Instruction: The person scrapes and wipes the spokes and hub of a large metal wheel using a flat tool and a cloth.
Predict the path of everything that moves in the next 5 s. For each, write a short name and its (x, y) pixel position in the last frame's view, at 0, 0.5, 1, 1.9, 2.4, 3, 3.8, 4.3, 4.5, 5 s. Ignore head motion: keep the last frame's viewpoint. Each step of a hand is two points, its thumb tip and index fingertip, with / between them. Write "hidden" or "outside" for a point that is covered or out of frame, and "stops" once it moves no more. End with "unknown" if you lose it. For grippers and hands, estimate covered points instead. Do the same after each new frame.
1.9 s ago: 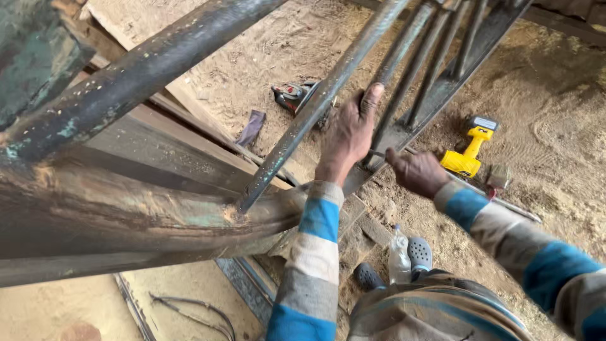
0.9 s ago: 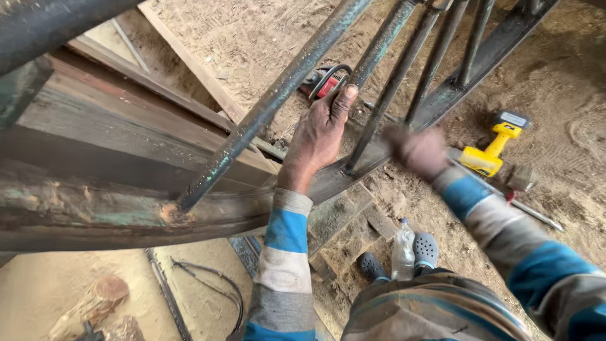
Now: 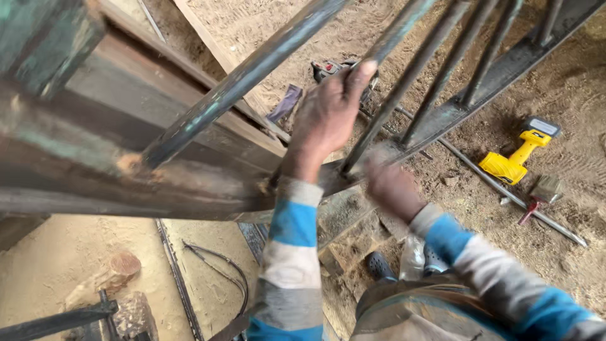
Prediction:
long flat metal scraper blade: (402, 192) (444, 136) (479, 136) (494, 129) (433, 187) (503, 102) (488, 124) (390, 195) (368, 187) (412, 151)
left hand: (361, 70)/(359, 95) (345, 74)/(351, 98) (339, 83)/(352, 107) (354, 88)/(358, 110) (357, 96)/(361, 101) (361, 97)/(364, 116) (370, 84)/(368, 111) (372, 81)/(374, 106) (368, 82)/(372, 105) (369, 107)/(372, 106)
right hand: (379, 162)/(381, 153) (396, 125)/(400, 133) (431, 101)/(439, 107) (440, 105)/(447, 98) (405, 96)/(403, 116) (461, 90)/(462, 81) (457, 114)/(457, 107) (384, 158)/(369, 162) (375, 155)/(367, 154) (410, 99)/(400, 107)

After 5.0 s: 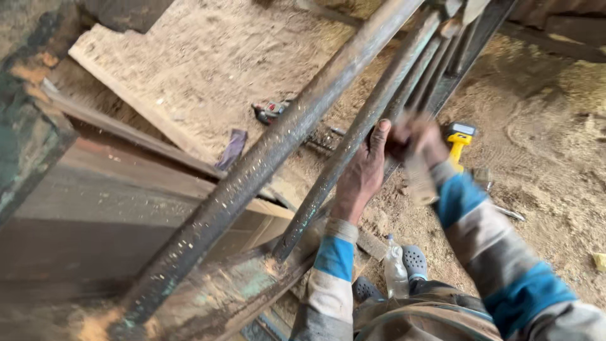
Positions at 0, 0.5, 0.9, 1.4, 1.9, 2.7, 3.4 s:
long flat metal scraper blade: (417, 166) (450, 135) (494, 157) (446, 213) (428, 187) (463, 158) (493, 94)
left hand: (385, 136)/(376, 133) (381, 149)/(382, 129) (399, 144)/(385, 131) (379, 120)/(361, 134) (400, 122)/(370, 137) (397, 136)/(375, 151) (382, 140)/(367, 154)
right hand: (399, 118)/(394, 128) (427, 107)/(420, 121) (479, 88)/(456, 110) (400, 194)/(392, 202) (397, 170)/(401, 178) (421, 137)/(424, 141) (456, 107)/(445, 107)

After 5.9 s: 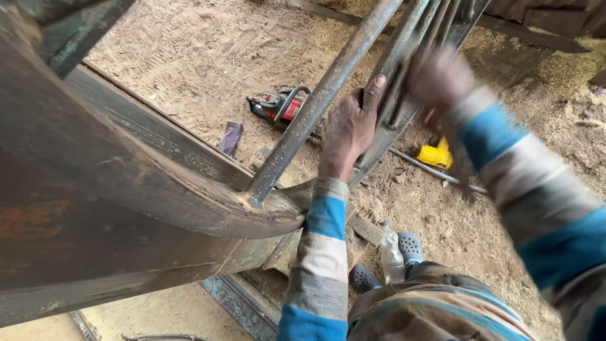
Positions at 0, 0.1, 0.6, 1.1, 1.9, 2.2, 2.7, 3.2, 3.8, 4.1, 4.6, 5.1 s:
long flat metal scraper blade: (452, 133) (451, 129) (430, 149) (406, 164) (452, 139) (487, 43) (451, 80) (456, 39) (474, 66) (440, 126) (370, 201) (377, 187)
left hand: (376, 84)/(368, 104) (377, 83)/(368, 108) (376, 78)/(369, 99) (374, 74)/(372, 102) (387, 81)/(372, 104) (384, 86)/(366, 102) (385, 87)/(371, 106) (392, 75)/(373, 114) (398, 70)/(377, 93) (445, 118)/(418, 112) (367, 176)/(360, 171) (375, 150)/(384, 153)
right hand: (405, 94)/(415, 98) (411, 92)/(421, 99) (398, 108)/(412, 112) (388, 136)/(386, 131) (410, 125)/(406, 123) (451, 68)/(438, 68) (429, 80)/(422, 71) (436, 70)/(423, 63) (460, 48)/(451, 70) (438, 84)/(419, 98) (429, 45)/(423, 43) (450, 9)/(423, 12)

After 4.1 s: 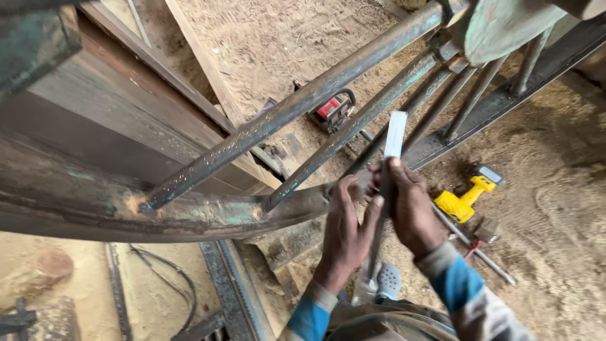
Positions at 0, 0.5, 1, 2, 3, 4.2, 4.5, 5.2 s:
long flat metal scraper blade: (381, 204) (302, 240) (306, 232) (350, 168) (313, 210) (335, 226) (343, 230) (371, 217)
left hand: (373, 201)/(358, 183) (310, 216)/(305, 208) (320, 197)/(326, 204) (359, 168)/(375, 168) (316, 222)/(302, 190) (326, 215)/(329, 213) (340, 221)/(333, 211) (382, 186)/(384, 179)
right hand: (395, 163)/(374, 167) (394, 123)/(397, 116) (424, 97)/(412, 85) (467, 101)/(428, 94) (480, 102)/(433, 108) (444, 77)/(423, 73) (455, 86)/(419, 78) (453, 85)/(425, 89)

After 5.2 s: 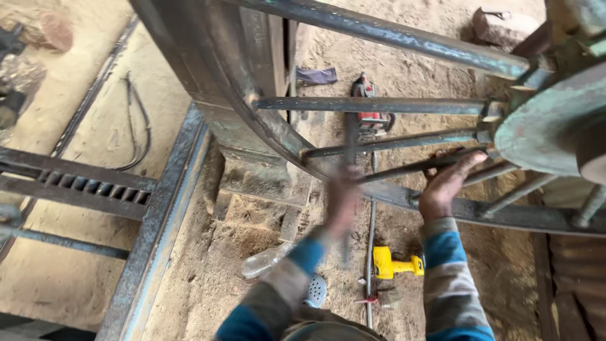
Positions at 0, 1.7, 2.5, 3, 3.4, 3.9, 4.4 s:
long flat metal scraper blade: (347, 185) (376, 166) (374, 154) (384, 146) (376, 148) (343, 165) (332, 183)
left hand: (375, 172)/(381, 169) (388, 161)/(399, 158) (392, 163)/(382, 165) (400, 154)/(376, 157) (389, 150)/(394, 143) (357, 166)/(350, 168) (354, 170)/(354, 177)
right hand: (486, 159)/(464, 152) (481, 160)/(469, 147) (478, 160)/(466, 147) (479, 160)/(466, 150) (478, 159)/(460, 149) (489, 162)/(478, 148) (496, 160)/(472, 150)

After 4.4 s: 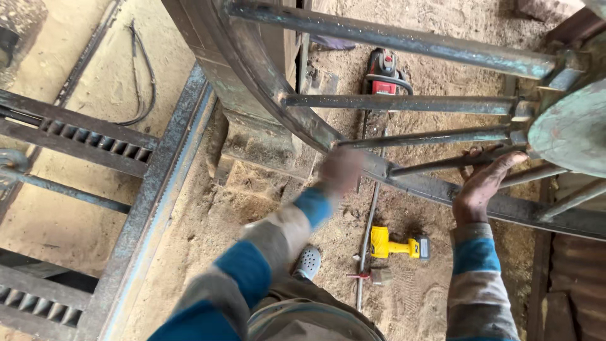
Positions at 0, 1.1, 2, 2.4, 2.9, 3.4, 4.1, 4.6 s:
long flat metal scraper blade: (339, 170) (346, 187) (394, 174) (418, 155) (321, 145) (392, 171) (406, 162) (409, 199)
left hand: (363, 158)/(363, 166) (348, 173)/(350, 186) (402, 162)/(398, 164) (420, 155)/(416, 147) (331, 154)/(338, 118) (404, 158)/(408, 138) (415, 152)/(417, 128) (430, 181)/(428, 162)
right hand: (521, 161)/(494, 147) (526, 168)/(535, 152) (510, 168)/(503, 148) (508, 165)/(487, 155) (494, 148)/(486, 148) (514, 139)/(503, 137) (499, 134)/(490, 135) (510, 141)/(509, 138)

